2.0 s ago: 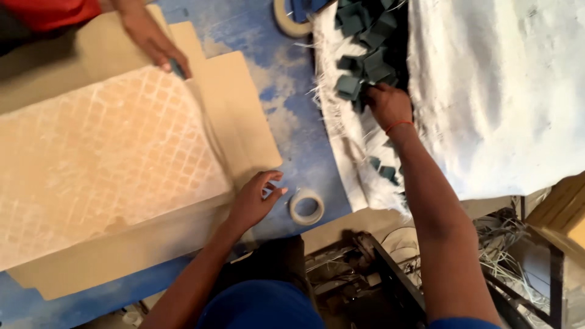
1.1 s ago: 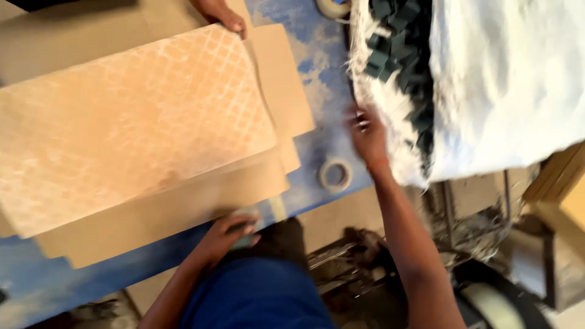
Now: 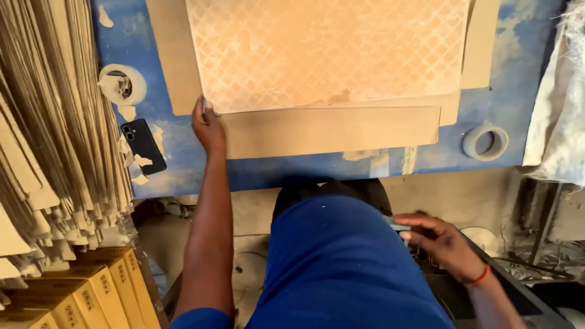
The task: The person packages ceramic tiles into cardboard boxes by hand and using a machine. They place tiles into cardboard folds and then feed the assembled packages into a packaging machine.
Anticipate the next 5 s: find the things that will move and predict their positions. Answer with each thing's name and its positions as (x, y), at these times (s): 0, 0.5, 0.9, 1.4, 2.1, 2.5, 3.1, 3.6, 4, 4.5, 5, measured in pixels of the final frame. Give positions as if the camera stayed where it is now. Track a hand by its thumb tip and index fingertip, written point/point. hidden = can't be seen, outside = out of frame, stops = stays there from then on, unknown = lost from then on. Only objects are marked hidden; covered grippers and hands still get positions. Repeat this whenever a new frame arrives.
beige patterned ceramic tile stack: (329, 41) (329, 41) (329, 41) (329, 41) (329, 41) (320, 44) (341, 102) (390, 262) outside outside outside
yellow cardboard tile box: (324, 59) (324, 59) (313, 45) (315, 43) (320, 45) (322, 42) (347, 100) (398, 269) outside outside outside
dark green plastic corner protector: (395, 225) (438, 92) (436, 93) hidden hidden hidden hidden hidden hidden hidden hidden
left hand: (208, 104)/(203, 98) (202, 114)/(200, 111) (199, 114)/(192, 114) (224, 110)/(189, 107) (245, 132)/(206, 108) (231, 100)/(197, 63) outside unknown
right hand: (407, 232)/(399, 218) (451, 92)/(450, 92) (443, 91)/(460, 97) (422, 109)/(426, 92) (414, 108)/(419, 93) (412, 83)/(448, 52) (384, 147)/(405, 131) (381, 312)/(400, 307) outside outside outside

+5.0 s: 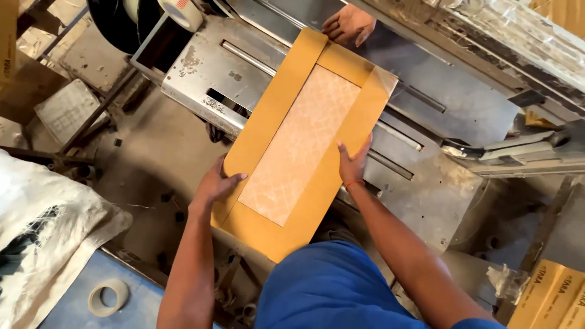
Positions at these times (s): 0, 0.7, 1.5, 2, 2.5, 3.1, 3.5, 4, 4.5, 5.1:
beige patterned ceramic tile stack: (300, 146) (301, 144) (316, 99) (339, 64) (320, 76) hidden hidden hidden hidden hidden
yellow cardboard tile box: (300, 146) (301, 144) (309, 112) (338, 67) (303, 76) hidden hidden hidden hidden hidden
dark green plastic corner protector: hidden hidden hidden hidden hidden (20, 261) (13, 259) outside outside outside
left hand: (245, 177)/(229, 153) (221, 203)/(202, 211) (243, 148)/(251, 141) (269, 166)/(259, 173) (227, 294)/(212, 303) outside (2, 327)/outside outside outside outside
right hand: (339, 143)/(371, 132) (334, 162)/(364, 148) (355, 108)/(382, 95) (356, 129)/(382, 120) (329, 166)/(342, 147) (31, 260)/(35, 245) (12, 253)/(23, 247) outside outside outside/(87, 316)

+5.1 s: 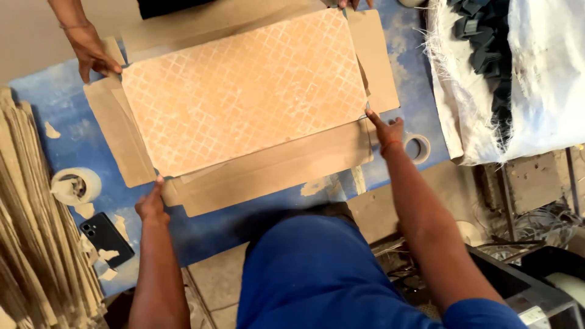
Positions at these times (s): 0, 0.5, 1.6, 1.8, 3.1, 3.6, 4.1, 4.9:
beige patterned ceramic tile stack: (245, 91) (245, 91) (245, 91) (245, 91) (301, 181) (381, 287) outside outside
yellow cardboard tile box: (245, 101) (247, 100) (249, 88) (253, 79) (297, 178) (369, 275) outside outside
left hand: (158, 178)/(155, 185) (166, 175)/(163, 174) (209, 182)/(167, 160) (198, 167)/(166, 147) unknown
right hand: (368, 113)/(394, 116) (366, 112)/(375, 109) (351, 124)/(360, 105) (348, 108)/(367, 79) (353, 208)/(368, 187) outside outside outside

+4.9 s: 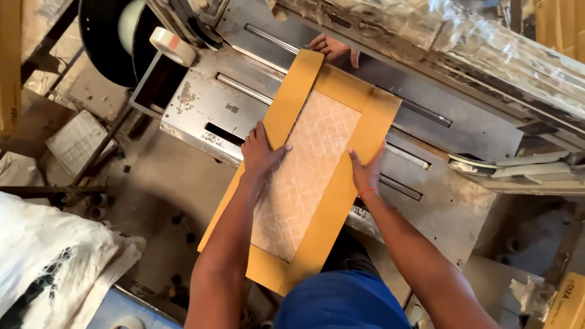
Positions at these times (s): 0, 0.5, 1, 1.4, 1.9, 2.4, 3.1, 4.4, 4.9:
beige patterned ceramic tile stack: (302, 174) (303, 176) (293, 178) (292, 176) (324, 102) (325, 101) (283, 109) hidden hidden
yellow cardboard tile box: (302, 174) (303, 174) (296, 176) (294, 177) (325, 108) (326, 98) (273, 114) hidden hidden
left hand: (291, 149)/(259, 121) (291, 146)/(273, 120) (229, 231)/(199, 234) (214, 240)/(211, 234) (248, 150)/(235, 168) (270, 152)/(245, 165) (222, 315)/(213, 322) outside outside
right hand: (350, 150)/(385, 138) (348, 146)/(384, 133) (336, 182)/(370, 168) (327, 198)/(358, 185) (359, 117)/(389, 106) (349, 144)/(372, 131) (266, 200)/(270, 187) outside outside

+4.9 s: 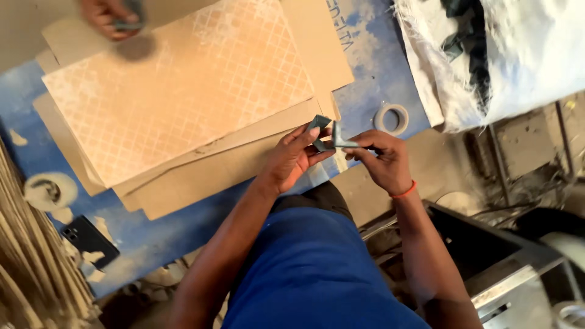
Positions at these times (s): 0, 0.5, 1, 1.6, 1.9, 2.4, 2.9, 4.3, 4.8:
beige patterned ceramic tile stack: (178, 87) (178, 87) (178, 87) (178, 87) (178, 87) (178, 87) (178, 87) (191, 110) (271, 182)
yellow cardboard tile box: (187, 96) (187, 96) (187, 96) (187, 96) (195, 98) (200, 100) (183, 104) (194, 115) (253, 173)
dark green plastic corner protector: (319, 130) (326, 152) (114, 197) (123, 183) (123, 189) hidden hidden hidden hidden
dark green plastic corner protector: (341, 139) (332, 135) (307, 206) (321, 100) (315, 100) hidden hidden hidden hidden
left hand: (313, 131)/(324, 122) (322, 138)/(330, 137) (109, 195)/(106, 197) (119, 185)/(119, 183) (120, 192)/(122, 190) (125, 188)/(118, 183) (132, 163)/(104, 191) (70, 107)/(84, 111) unknown
right hand: (350, 150)/(351, 147) (331, 137)/(328, 128) (314, 213)/(307, 195) (325, 101)/(327, 97) (317, 98)/(334, 98) (317, 111)/(321, 97) (307, 114)/(299, 103) (286, 105)/(298, 84) (316, 199)/(334, 178)

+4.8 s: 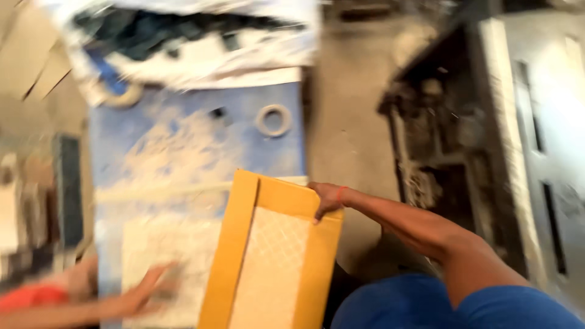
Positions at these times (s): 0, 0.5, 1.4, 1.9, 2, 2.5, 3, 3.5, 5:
beige patterned ceramic tile stack: (270, 274) (405, 210) (533, 171) (535, 174) (535, 174) (536, 173) outside outside hidden
yellow cardboard tile box: (270, 270) (399, 209) (523, 171) (528, 174) (528, 174) (527, 174) (574, 166) outside hidden
right hand: (316, 222)/(308, 191) (508, 210)/(509, 181) (545, 207)/(578, 230) (548, 206)/(580, 227) (548, 206)/(576, 225) (514, 216)/(542, 235) (572, 206)/outside (563, 201)/outside (323, 120)/(325, 102)

